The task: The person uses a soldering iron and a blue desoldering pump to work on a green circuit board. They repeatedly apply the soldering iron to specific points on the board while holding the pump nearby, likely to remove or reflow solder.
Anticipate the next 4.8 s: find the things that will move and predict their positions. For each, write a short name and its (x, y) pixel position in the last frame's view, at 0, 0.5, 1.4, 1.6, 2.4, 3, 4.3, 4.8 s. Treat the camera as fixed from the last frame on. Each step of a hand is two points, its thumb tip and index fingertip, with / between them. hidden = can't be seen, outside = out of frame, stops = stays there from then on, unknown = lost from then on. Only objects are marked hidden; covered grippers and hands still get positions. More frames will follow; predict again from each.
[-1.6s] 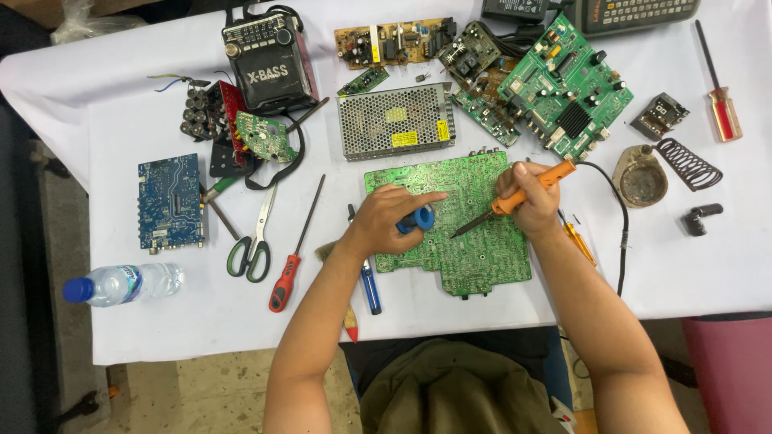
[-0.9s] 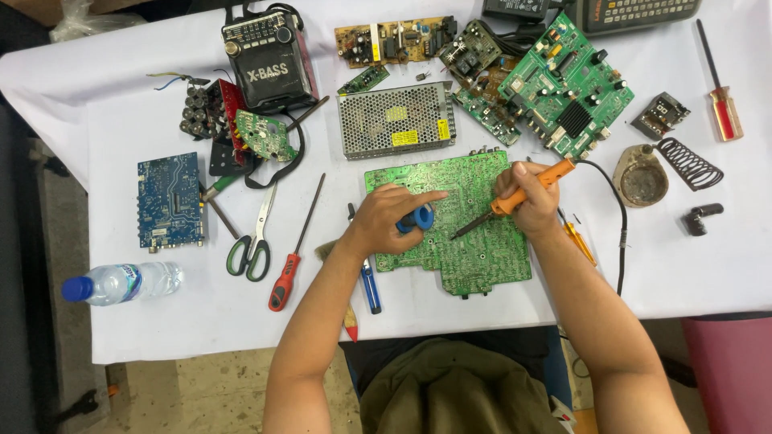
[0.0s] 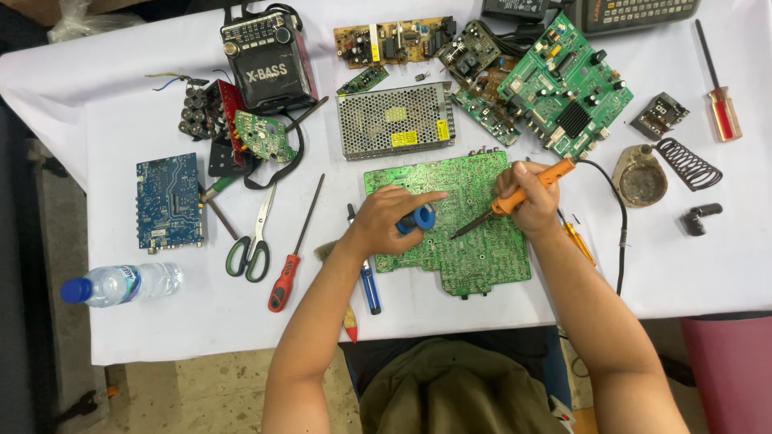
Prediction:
orange soldering iron: (514, 198) (511, 200) (509, 205) (510, 207) (515, 183) (534, 183) (534, 165) (533, 165)
blue spool-shaped desoldering tool: (417, 219) (417, 219) (418, 227) (417, 227) (417, 220) (418, 217) (424, 198) (424, 196)
left hand: (420, 227)/(440, 195) (421, 225)/(441, 194) (421, 235)/(440, 204) (424, 232)/(438, 206) (429, 223)/(437, 201) (431, 219)/(438, 198) (434, 199)/(446, 176) (434, 200)/(445, 176)
right hand: (518, 167)/(510, 196) (516, 170)/(508, 199) (509, 177)/(501, 204) (514, 177)/(504, 205) (503, 178)/(503, 174) (553, 154)/(526, 176) (533, 135)/(526, 163) (535, 135)/(532, 162)

